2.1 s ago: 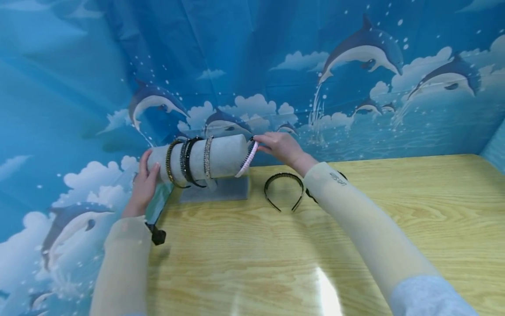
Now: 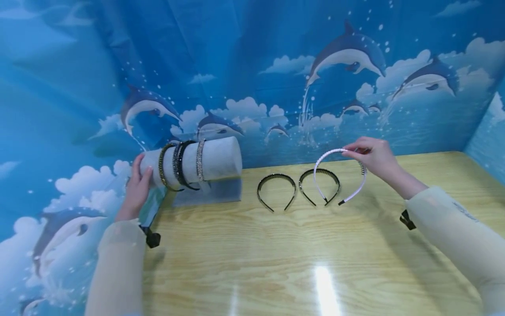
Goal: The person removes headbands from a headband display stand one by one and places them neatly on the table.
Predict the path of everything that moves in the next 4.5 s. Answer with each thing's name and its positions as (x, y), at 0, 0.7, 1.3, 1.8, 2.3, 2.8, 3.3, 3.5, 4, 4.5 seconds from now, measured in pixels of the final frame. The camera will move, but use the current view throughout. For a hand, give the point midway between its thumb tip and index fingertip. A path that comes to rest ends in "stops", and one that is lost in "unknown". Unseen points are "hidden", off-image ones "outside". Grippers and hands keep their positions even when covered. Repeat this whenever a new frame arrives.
pale pink headband: (340, 174) (365, 184) stops
right hand: (344, 152) (364, 161) (365, 168) (364, 171) (362, 164) (324, 151) (256, 140) (235, 139) (196, 142) (192, 151)

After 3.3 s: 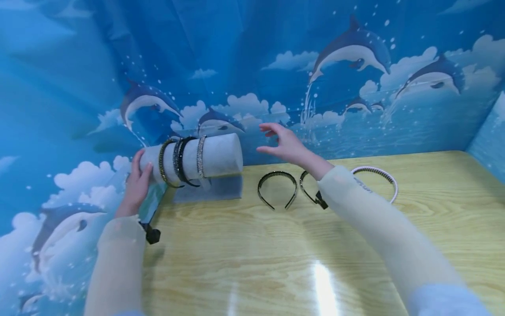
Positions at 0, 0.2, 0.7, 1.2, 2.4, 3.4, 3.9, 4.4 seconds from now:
silver rhinestone headband: (200, 157) (200, 157) (200, 157) (201, 157) (216, 154) (230, 153) (232, 152) (240, 152)
right hand: (257, 138) (236, 136) (197, 139) (193, 148) (211, 149) (225, 148) (228, 147) (236, 147)

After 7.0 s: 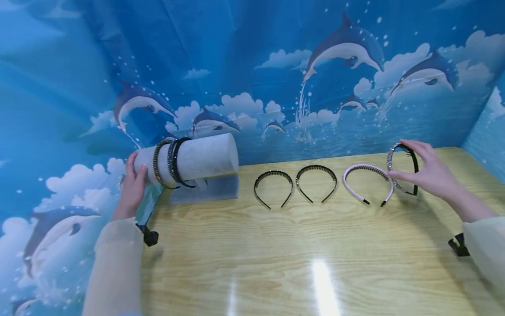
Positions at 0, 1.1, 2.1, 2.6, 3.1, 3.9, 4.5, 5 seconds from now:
silver rhinestone headband: (402, 168) (431, 187) (434, 192) (429, 188) (423, 183) (418, 181) stops
right hand: (395, 156) (414, 175) (453, 181) unknown

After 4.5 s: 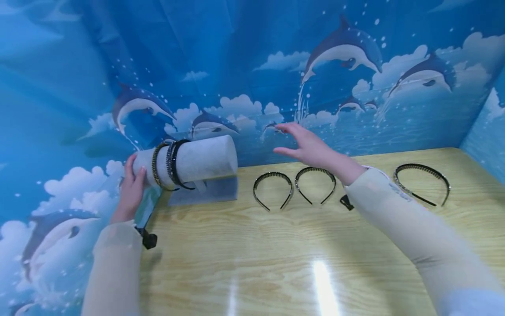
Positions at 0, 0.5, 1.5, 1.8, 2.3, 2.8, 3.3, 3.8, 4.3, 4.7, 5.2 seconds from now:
black beaded headband: (174, 163) (174, 163) (176, 163) (181, 166) (180, 165) (189, 163) (208, 160) (214, 159) (210, 159) (212, 157) (216, 157)
right hand: (273, 138) (205, 144) (168, 162) (171, 160) (173, 157) (182, 155) (201, 151) (209, 150) (208, 148) (209, 148) (213, 147)

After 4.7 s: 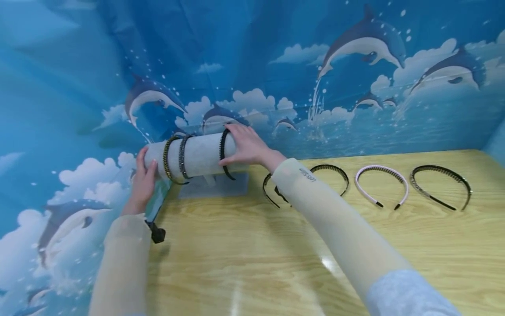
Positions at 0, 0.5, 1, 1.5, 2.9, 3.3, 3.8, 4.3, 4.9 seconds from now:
black beaded headband: (223, 152) (226, 152) (236, 151) (257, 154) (307, 206) (305, 228) (301, 239) (306, 241) (308, 240)
right hand: (221, 143) (224, 142) (235, 141) (253, 143) (299, 190) (291, 215) (278, 235) (280, 240) (291, 215)

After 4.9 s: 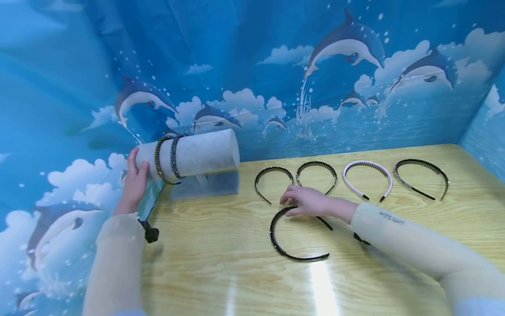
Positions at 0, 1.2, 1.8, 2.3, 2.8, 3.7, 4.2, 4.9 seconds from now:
black beaded headband: (298, 233) (277, 235) (276, 236) (271, 234) stops
right hand: (282, 211) (285, 213) (280, 204) (242, 163) (207, 134) (175, 145) (165, 150) (173, 154)

